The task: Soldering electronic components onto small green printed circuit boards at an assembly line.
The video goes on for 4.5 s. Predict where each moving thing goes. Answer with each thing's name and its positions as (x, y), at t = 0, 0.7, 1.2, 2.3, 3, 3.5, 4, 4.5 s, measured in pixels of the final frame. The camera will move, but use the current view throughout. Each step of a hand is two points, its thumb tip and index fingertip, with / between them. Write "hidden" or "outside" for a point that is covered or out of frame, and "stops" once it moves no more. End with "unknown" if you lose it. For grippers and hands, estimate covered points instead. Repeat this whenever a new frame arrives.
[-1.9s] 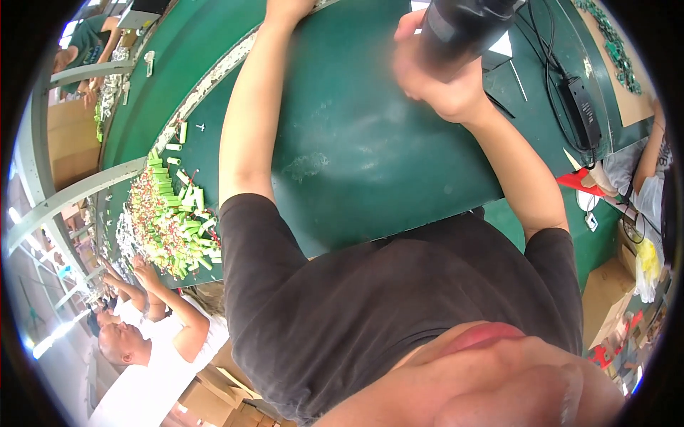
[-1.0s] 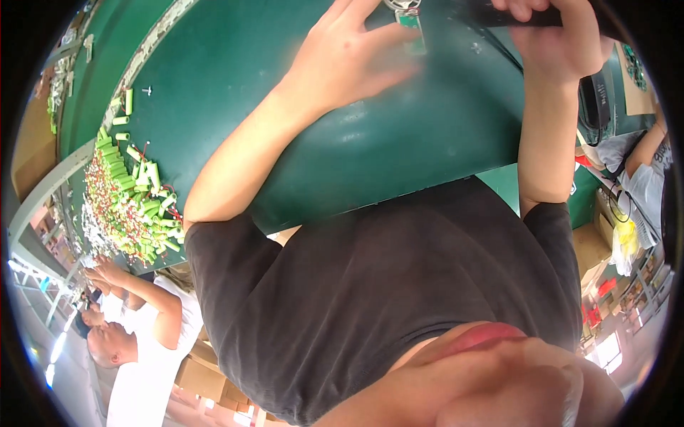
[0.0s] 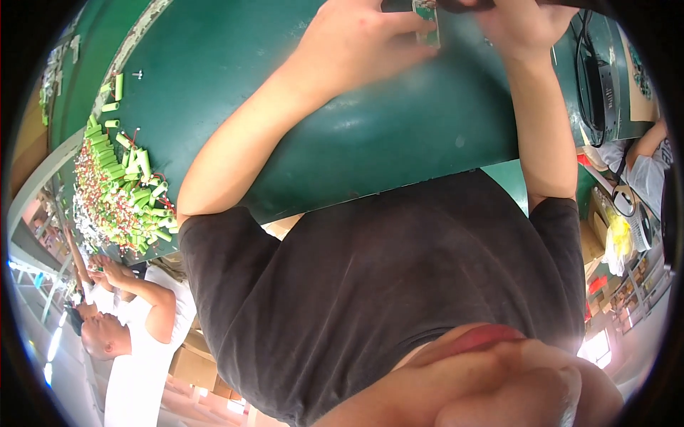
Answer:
black electric screwdriver: (513, 3) outside outside outside hidden (577, 6) (537, 7) outside
small fan housing with green circuit board: hidden hidden hidden hidden outside (423, 9) (424, 24) (422, 21)

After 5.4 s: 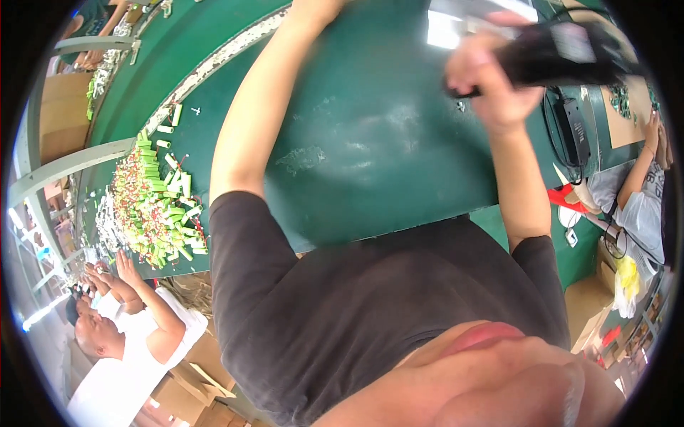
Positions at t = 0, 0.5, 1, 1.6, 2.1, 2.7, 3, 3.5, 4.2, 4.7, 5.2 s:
black electric screwdriver: (534, 57) (520, 55) (478, 78) (468, 69) (465, 56) (568, 68) (538, 68) (480, 75) (475, 64) (472, 46) (454, 40)
small fan housing with green circuit board: hidden (408, 85) (408, 100) (409, 94) hidden hidden hidden hidden hidden hidden hidden
small fan housing with green circuit board: hidden hidden hidden hidden hidden (374, 12) (406, 77) (413, 100) (413, 95) hidden hidden
left hand: outside (413, 123)/(415, 108) (406, 126)/(408, 104) (407, 118)/(412, 94) outside (383, 43)/(381, 32) (412, 116)/(417, 107) (414, 120)/(416, 97) (410, 119)/(415, 93) outside outside
right hand: (469, 57)/(483, 15) (512, 9)/outside (444, 58)/(468, 9) (419, 63)/(449, 34) (402, 75)/(412, 38) (512, 25)/outside outside (447, 51)/(465, 3) (414, 55)/(428, 16) (407, 66)/(412, 33) (399, 70)/(411, 33)

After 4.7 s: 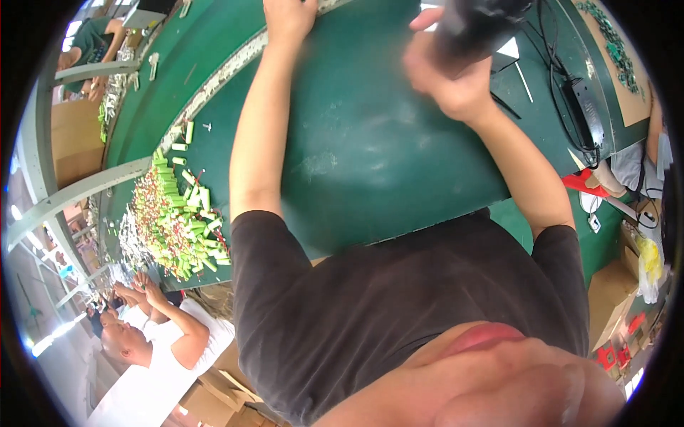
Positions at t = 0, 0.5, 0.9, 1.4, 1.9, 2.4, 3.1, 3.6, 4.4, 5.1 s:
black electric screwdriver: (468, 34) (450, 30) (576, 46) (495, 60) (467, 70) (470, 69) (472, 38) (428, 34) (402, 43) (428, 63)
small fan housing with green circuit board: hidden hidden outside (414, 90) (416, 97) (416, 101) (417, 95) hidden hidden hidden
small fan housing with green circuit board: hidden hidden hidden hidden hidden hidden hidden hidden outside (422, 85)
left hand: outside outside outside (427, 112)/(424, 94) (425, 121)/(422, 106) (424, 122)/(421, 107) (425, 121)/(422, 100) outside outside (403, 95)/(419, 91)
right hand: (405, 64)/(405, 29) (399, 68)/(405, 30) (517, 15)/outside (486, 6)/outside (422, 49)/outside (427, 46)/outside (410, 49)/(422, 9) (390, 68)/(391, 33) (384, 75)/(380, 36) outside

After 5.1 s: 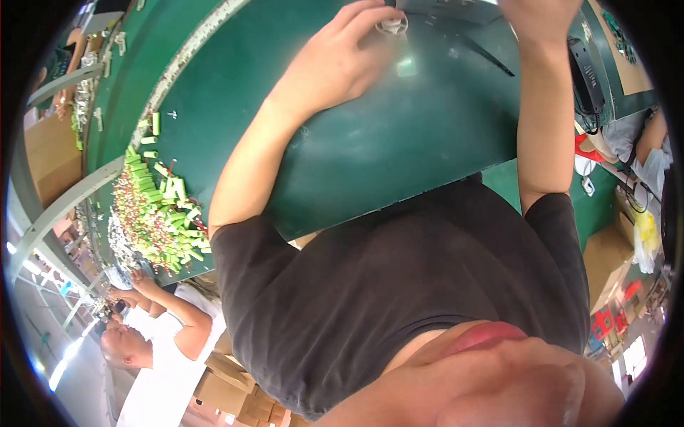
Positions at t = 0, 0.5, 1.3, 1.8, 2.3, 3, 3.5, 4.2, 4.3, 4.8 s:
black electric screwdriver: (401, 13) (428, 32) outside outside (588, 6) (465, 10) (451, 17) outside outside outside
small fan housing with green circuit board: (399, 41) (402, 55) (382, 48) hidden hidden hidden hidden hidden hidden hidden
small fan housing with green circuit board: hidden hidden hidden hidden hidden (395, 51) (399, 58) (390, 48) (364, 19) hidden
left hand: (378, 53)/(395, 47) (397, 78)/(394, 58) (383, 72)/(386, 42) outside outside (400, 78)/(395, 44) (399, 83)/(396, 52) (396, 81)/(399, 36) (375, 52)/(368, 12) outside

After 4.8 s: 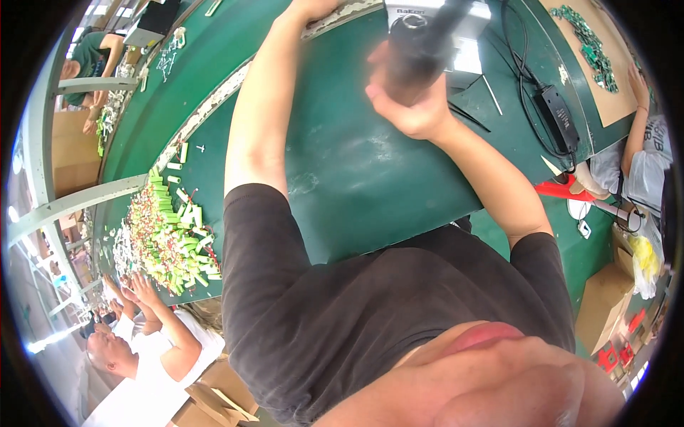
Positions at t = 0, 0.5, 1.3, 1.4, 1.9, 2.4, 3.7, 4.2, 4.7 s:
black electric screwdriver: (415, 59) (526, 50) (429, 90) (426, 93) (400, 113) (412, 60) (452, 76) (432, 83) (446, 56)
small fan housing with green circuit board: hidden (371, 91) (393, 122) (395, 122) (392, 124) hidden hidden hidden hidden
small fan housing with green circuit board: hidden hidden hidden hidden hidden hidden (390, 116) (394, 118) (327, 41)
left hand: outside (377, 113)/(368, 85) (398, 140)/(391, 126) (393, 148)/(387, 132) (400, 143)/(392, 128) (302, 3)/outside (395, 136)/(396, 119) (390, 141)/(391, 122) (332, 56)/(325, 35)
right hand: (370, 93)/(371, 59) (475, 10)/outside (383, 74)/(393, 32) (383, 78)/(388, 37) (388, 72)/(396, 32) (366, 95)/(366, 70) (403, 62)/(416, 15) (380, 85)/(383, 45) (382, 84)/(388, 49)

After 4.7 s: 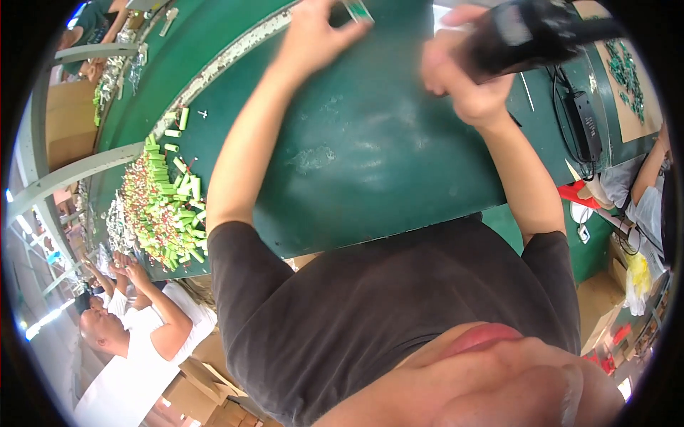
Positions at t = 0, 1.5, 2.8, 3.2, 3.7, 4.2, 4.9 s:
black electric screwdriver: (502, 43) (500, 60) (457, 35) (576, 57) (528, 50) (497, 66) (481, 68)
left hand: (359, 24)/(354, 1) (420, 118)/(426, 102) outside outside (422, 114)/(421, 98) (416, 118)/(419, 92) (416, 119)/(419, 94)
right hand: (427, 58)/(440, 22) (451, 33)/outside (406, 66)/(415, 25) (505, 30)/outside outside (443, 40)/outside (422, 53)/(436, 12)

